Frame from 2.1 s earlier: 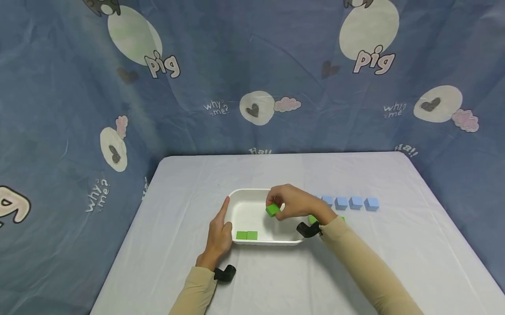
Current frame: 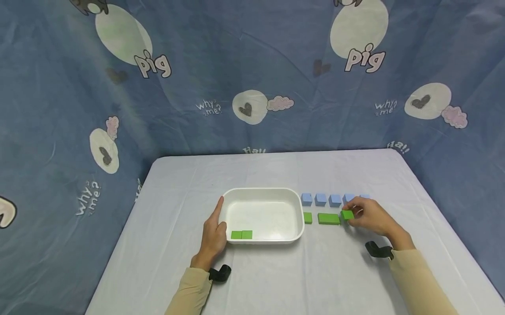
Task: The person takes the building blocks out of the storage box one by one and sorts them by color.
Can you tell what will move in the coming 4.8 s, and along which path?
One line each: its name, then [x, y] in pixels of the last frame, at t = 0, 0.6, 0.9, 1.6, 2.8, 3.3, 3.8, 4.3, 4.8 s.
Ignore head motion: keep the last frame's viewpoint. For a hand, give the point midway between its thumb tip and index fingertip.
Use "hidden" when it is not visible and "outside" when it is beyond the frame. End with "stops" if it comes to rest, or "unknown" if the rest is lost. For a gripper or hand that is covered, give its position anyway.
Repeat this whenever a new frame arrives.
right hand: [338, 217] [339, 219] [338, 217] [322, 194] [259, 189] [241, 200] [237, 213] [236, 229] [238, 233]

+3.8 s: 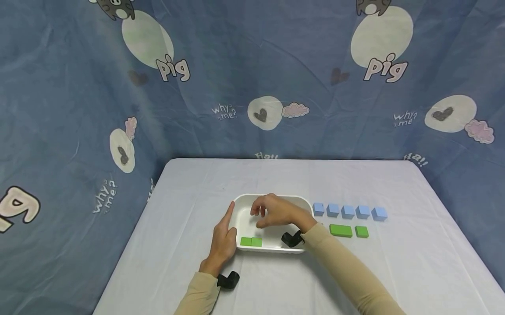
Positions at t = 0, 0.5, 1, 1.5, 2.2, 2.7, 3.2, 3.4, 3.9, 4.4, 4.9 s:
small square green block: [256, 242] [256, 242] [257, 241] [258, 233] [263, 223] [281, 212] [314, 205] [327, 205] [357, 209] [379, 214] [385, 225]
right hand: [248, 219] [247, 235] [248, 239] [251, 234] [257, 224] [274, 214] [305, 208] [317, 207] [345, 210] [367, 214] [373, 225]

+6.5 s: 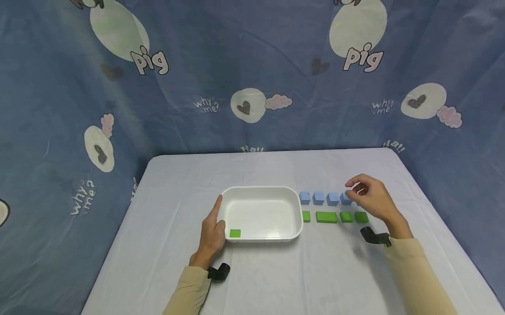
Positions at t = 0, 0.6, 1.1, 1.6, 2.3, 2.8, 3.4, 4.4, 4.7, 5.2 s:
small square green block: [235, 233] [235, 233] [235, 233] [235, 233] [235, 233] [235, 233] [234, 230] [235, 225] [237, 217] [241, 206]
right hand: [338, 189] [295, 181] [264, 183] [240, 194] [227, 209] [225, 225] [226, 229] [233, 223] [235, 217] [239, 207]

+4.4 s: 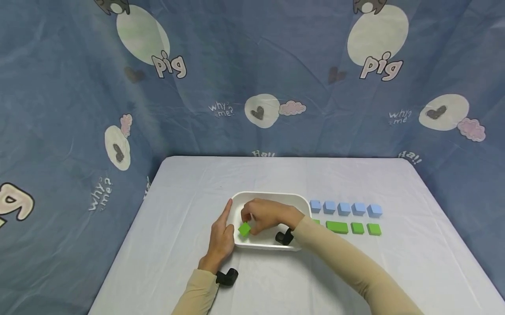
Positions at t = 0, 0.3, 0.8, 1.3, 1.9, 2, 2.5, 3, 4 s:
small square green block: [245, 229] [247, 222] [251, 210] [274, 199] [313, 195] [320, 196] [358, 198] [387, 211] [388, 227]
right hand: [243, 227] [245, 221] [249, 211] [270, 201] [308, 199] [315, 199] [352, 200] [380, 213] [381, 229]

